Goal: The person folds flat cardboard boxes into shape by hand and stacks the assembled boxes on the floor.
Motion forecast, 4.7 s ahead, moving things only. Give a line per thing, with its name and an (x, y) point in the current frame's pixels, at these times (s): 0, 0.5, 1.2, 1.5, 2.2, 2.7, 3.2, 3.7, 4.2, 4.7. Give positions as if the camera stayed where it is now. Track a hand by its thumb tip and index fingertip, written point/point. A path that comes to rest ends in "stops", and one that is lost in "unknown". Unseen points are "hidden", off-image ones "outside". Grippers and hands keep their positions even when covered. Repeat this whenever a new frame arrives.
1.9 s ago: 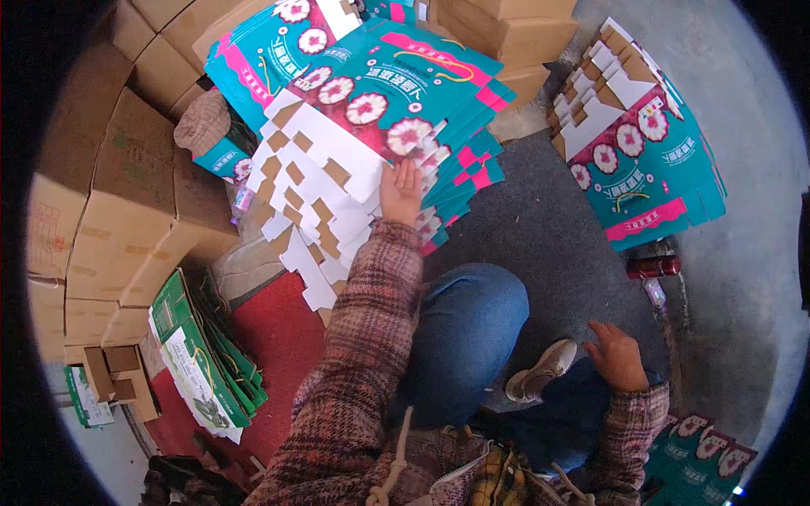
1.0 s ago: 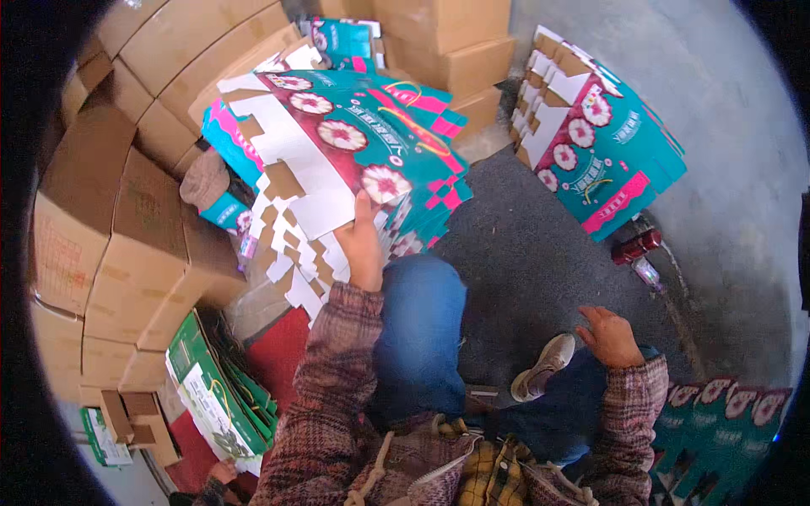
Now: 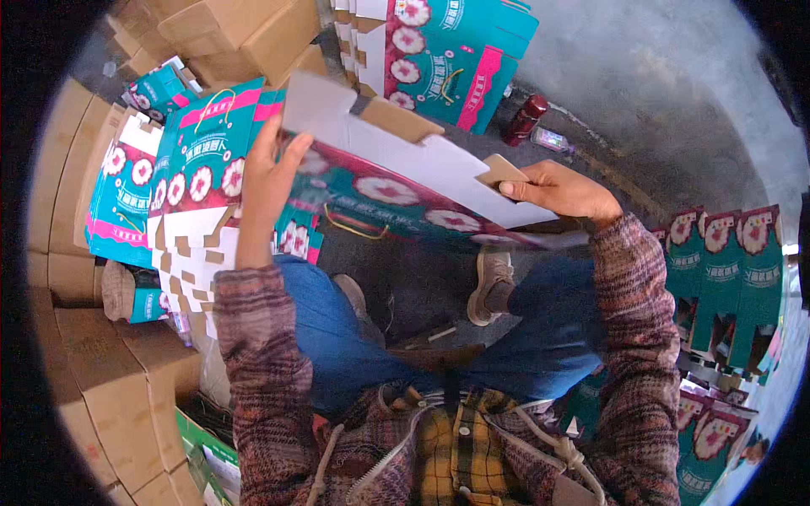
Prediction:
teal and pink printed cardboard box: (411, 183) (458, 191) (454, 176) (455, 195) (454, 196) (451, 185) (437, 192) (417, 214) stops
left hand: (306, 135)/(301, 108) (464, 243)/(420, 173) (388, 249)/(394, 200) (404, 283)/(428, 226) (435, 302)/(436, 256) (440, 267)/(430, 240) (472, 270)/(455, 240) (386, 286)/(380, 262) (412, 271)/(392, 242) (415, 273)/(396, 243)
right hand: (502, 185)/(506, 197) (480, 145)/(466, 155) (512, 116)/(509, 136) (501, 123)/(510, 135) (499, 126)/(505, 136) (492, 128)/(491, 139) (493, 129)/(486, 134) (504, 143)/(487, 168) (465, 229)/(447, 191) (471, 227)/(459, 197)

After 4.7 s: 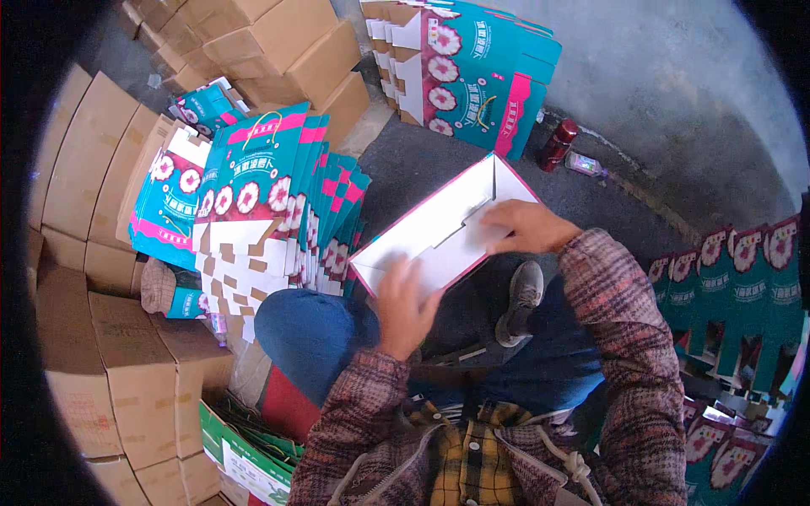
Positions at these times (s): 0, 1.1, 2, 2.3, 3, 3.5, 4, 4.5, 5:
teal and pink printed cardboard box: (443, 231) (429, 196) (443, 245) (439, 247) (443, 251) (443, 254) (450, 250) (444, 253) (458, 253)
left hand: (439, 289)/(421, 261) (332, 257)/(344, 247) (390, 263)/(378, 257) (387, 266)/(379, 261) (382, 267)/(376, 260) (367, 260)/(368, 255) (396, 277)/(380, 257) (394, 275)/(378, 257) (404, 269)/(394, 267)
right hand: (494, 246)/(482, 217) (541, 156)/(524, 173) (481, 214)/(492, 205) (473, 205)/(483, 201) (493, 192)/(523, 179) (498, 237)/(505, 198) (519, 203)/(540, 184) (506, 274)/(510, 241) (507, 232)/(528, 209)

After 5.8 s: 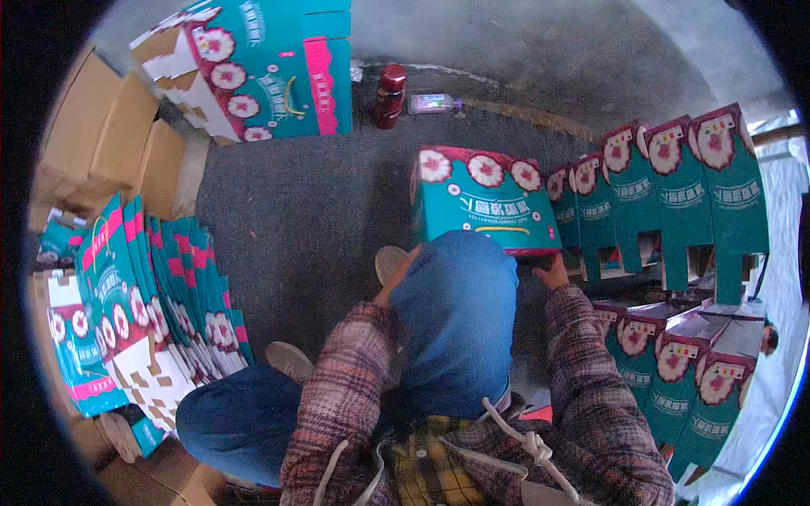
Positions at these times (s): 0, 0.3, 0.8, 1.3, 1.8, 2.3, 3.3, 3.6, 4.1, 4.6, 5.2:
teal and pink printed cardboard box: (485, 202) (493, 209) (485, 206) (483, 204) hidden hidden hidden hidden (533, 186) stops
teal and pink printed cardboard box: (116, 310) (116, 310) (116, 310) (116, 310) (116, 310) (113, 335) (95, 361) (102, 309) (246, 256) (245, 266) (237, 250)
left hand: (426, 256)/(415, 238) (428, 264)/(424, 254) (363, 268)/(371, 267) (259, 373)/(247, 339) (206, 405)/(178, 390) (147, 349)/(148, 338) (116, 387)/(115, 381) (172, 394)/(154, 372) (323, 349)/(297, 338) (237, 301)/(213, 284) (211, 325)/(208, 311)
right hand: (529, 262)/(544, 239) (526, 257)/(543, 239) (425, 230)/(431, 203) (458, 211)/(465, 190) (417, 237)/(393, 194) (354, 282)/(328, 248) (359, 274)/(336, 242) (252, 310)/(235, 254) (257, 226)/(260, 233) (262, 266)/(259, 250) (275, 218)/(266, 214)

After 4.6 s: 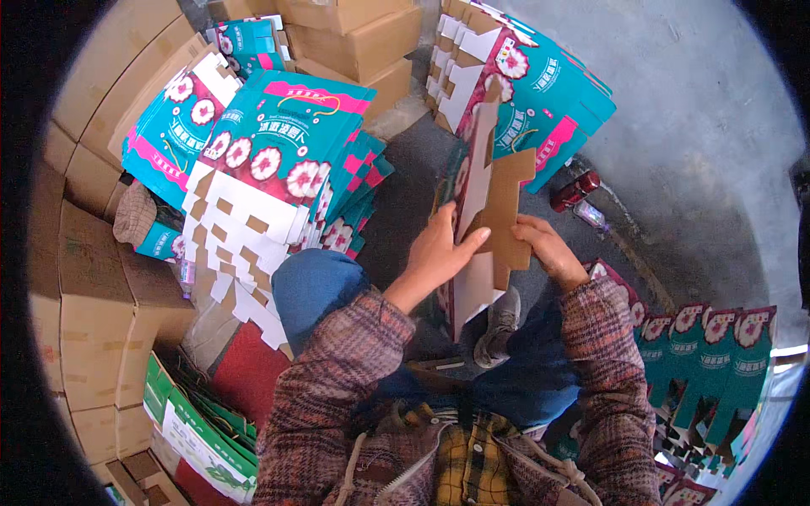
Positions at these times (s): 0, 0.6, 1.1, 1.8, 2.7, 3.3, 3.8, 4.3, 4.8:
teal and pink printed cardboard box: (481, 215) (487, 202) (488, 204) (521, 274) (520, 270) (510, 266) (478, 233) (493, 228) (513, 237)
left hand: (479, 227)/(456, 203) (426, 224)/(425, 215) (445, 241)/(437, 214) (454, 281)/(454, 244) (427, 271)/(428, 259) (421, 262)/(421, 250) (418, 243)/(416, 235) (452, 262)/(446, 250) (454, 267)/(464, 220)
right hand: (517, 223)/(506, 215) (546, 208)/(532, 201) (545, 207)/(532, 202) (522, 220)/(516, 212) (573, 181)/(568, 181) (566, 174)/(551, 187) (601, 168)/(592, 164) (510, 230)/(542, 191) (540, 205)/(544, 174)

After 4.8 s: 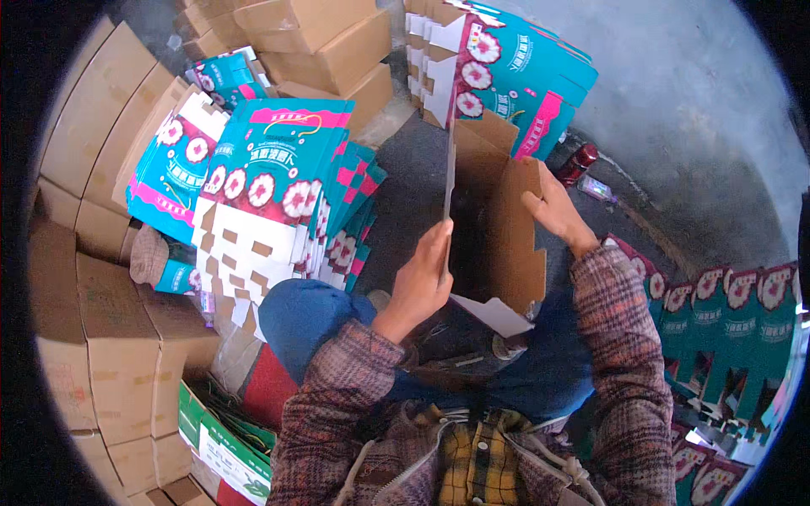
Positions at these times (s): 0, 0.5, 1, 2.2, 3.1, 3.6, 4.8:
teal and pink printed cardboard box: (494, 228) (503, 218) (509, 217) (470, 226) (460, 231) (472, 233) (476, 226)
left hand: (443, 266)/(443, 218) (470, 295)/(488, 245) (495, 309)/(496, 270) (439, 301)/(447, 279) (444, 304)/(448, 281) (495, 197)/(484, 163) (514, 200)/(517, 171)
right hand: (524, 188)/(525, 155) (536, 158)/(537, 130) (539, 155)/(539, 132) (576, 141)/(553, 161) (516, 198)/(520, 166) (540, 176)/(530, 172) (543, 165)/(534, 166)

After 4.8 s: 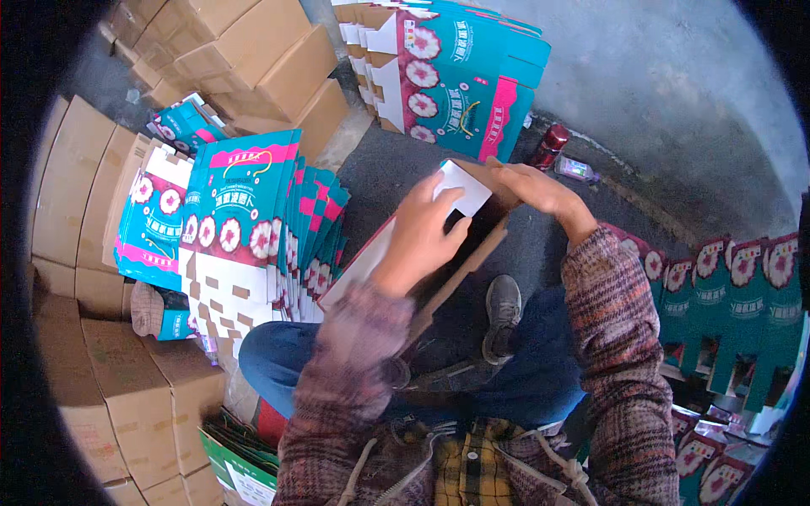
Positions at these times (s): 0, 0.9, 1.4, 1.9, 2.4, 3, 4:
teal and pink printed cardboard box: (430, 250) (413, 266) (421, 245) (417, 250) (434, 267) (451, 251) (457, 182)
left hand: (464, 219)/(462, 186) (364, 307)/(346, 268) (412, 268)/(388, 224) (368, 242)/(367, 229) (415, 240)/(421, 232) (419, 244)/(402, 206) (396, 152)/(385, 143)
right hand: (499, 170)/(493, 168) (501, 175)/(484, 170) (499, 168)/(493, 162) (500, 165)/(502, 174) (483, 170)/(480, 173) (467, 185)/(464, 187) (549, 141)/(580, 109)

